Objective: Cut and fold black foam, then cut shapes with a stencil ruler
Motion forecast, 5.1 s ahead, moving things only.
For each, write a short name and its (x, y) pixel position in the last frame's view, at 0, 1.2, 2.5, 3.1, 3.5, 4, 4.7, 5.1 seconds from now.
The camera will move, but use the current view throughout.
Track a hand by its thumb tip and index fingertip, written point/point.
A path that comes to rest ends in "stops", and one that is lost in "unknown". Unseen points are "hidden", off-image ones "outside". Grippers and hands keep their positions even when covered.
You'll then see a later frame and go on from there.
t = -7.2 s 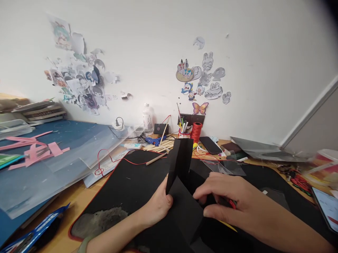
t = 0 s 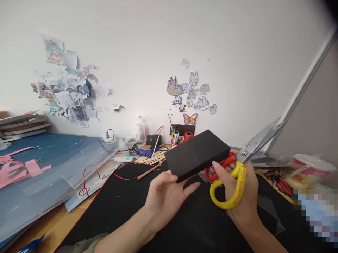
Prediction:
creased black foam sheet: (196, 155) (160, 146) (160, 146) (159, 145) (157, 140) (177, 202) (184, 179) (162, 164)
red and yellow handled scissors: (239, 163) (197, 185) (194, 187) (195, 186) (207, 196) (229, 168) (242, 175) (209, 188)
left hand: (180, 178)/(184, 169) (172, 153)/(169, 147) (174, 156)/(171, 151) (175, 156)/(170, 150) (164, 147)/(161, 140) (159, 200)/(175, 176) (183, 169)/(182, 158) (153, 148)/(156, 138)
right hand: (213, 160)/(226, 153) (190, 189)/(183, 180) (195, 195)/(189, 186) (198, 201)/(188, 191) (221, 199)/(198, 201) (226, 167)/(207, 155) (214, 172)/(216, 156) (214, 202)/(189, 175)

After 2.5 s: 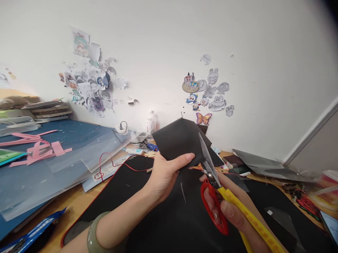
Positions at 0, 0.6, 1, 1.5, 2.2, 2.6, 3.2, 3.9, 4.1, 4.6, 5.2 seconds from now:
creased black foam sheet: (180, 142) (178, 141) (176, 136) (198, 201) (203, 179) (181, 160) (183, 161) stops
red and yellow handled scissors: (217, 188) (217, 188) (229, 200) (255, 175) (273, 184) (232, 192) (237, 192) (241, 194) (241, 194) (244, 195) (244, 194)
left hand: (194, 154)/(190, 148) (195, 154)/(191, 147) (183, 144)/(180, 136) (179, 196)/(194, 175) (203, 168)/(201, 157) (174, 143)/(175, 133) (177, 140)/(171, 127) stops
right hand: (221, 197)/(208, 187) (224, 204)/(207, 192) (249, 206)/(216, 204) (254, 173)/(228, 158) (238, 176)/(239, 159) (242, 209)/(206, 176) (236, 200)/(218, 182) (236, 204)/(219, 186) (238, 203)/(220, 185) (244, 204)/(232, 194) (241, 207)/(232, 193)

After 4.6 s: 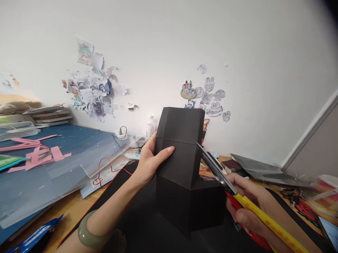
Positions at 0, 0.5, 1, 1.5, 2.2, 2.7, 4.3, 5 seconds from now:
creased black foam sheet: (181, 167) (180, 167) (181, 167) (184, 170) (183, 170) (186, 171) (187, 170) (166, 182)
red and yellow handled scissors: (237, 198) (237, 197) (238, 198) (239, 197) (242, 195) (267, 176) (226, 188) (207, 195)
left hand: (174, 147)/(170, 131) (173, 147)/(170, 131) (174, 149)/(170, 131) (178, 151)/(173, 133) (177, 149)/(172, 135) (181, 151)/(179, 141) (180, 157)/(180, 145) (158, 175)/(163, 154)
right hand: (235, 206)/(227, 198) (233, 210)/(227, 197) (239, 210)/(229, 198) (237, 204)/(227, 197) (249, 211)/(226, 191) (245, 174)/(241, 167) (217, 184)/(218, 174) (192, 193)/(191, 180)

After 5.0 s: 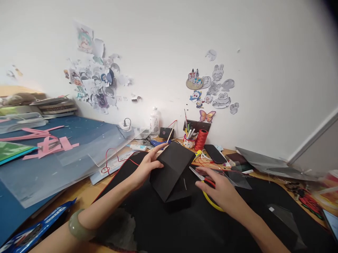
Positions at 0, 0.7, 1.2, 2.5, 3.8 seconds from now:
creased black foam sheet: (172, 172) (177, 181) (177, 187) (183, 186) (188, 186)
left hand: (164, 166)/(169, 145) (171, 192)/(177, 175) (171, 187)/(174, 172) (176, 208)/(182, 180) (176, 212)/(186, 190)
right hand: (198, 184)/(196, 171) (184, 203)/(184, 192) (186, 214)/(188, 210) (185, 197)/(186, 200) (189, 196)/(185, 187)

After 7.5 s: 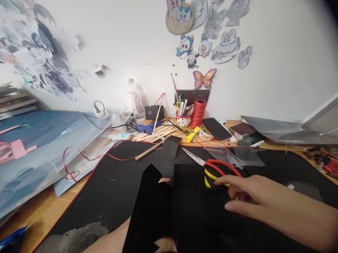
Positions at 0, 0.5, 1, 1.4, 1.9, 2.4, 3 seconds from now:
creased black foam sheet: (177, 209) (183, 203) (184, 195) (177, 189) (169, 192) (175, 198) (178, 203)
right hand: (223, 201)/(217, 190) (213, 201)/(204, 167) (215, 205)/(200, 180) (228, 214)/(202, 177) outside/(203, 165) (223, 242)/(206, 170) (216, 239)/(206, 179)

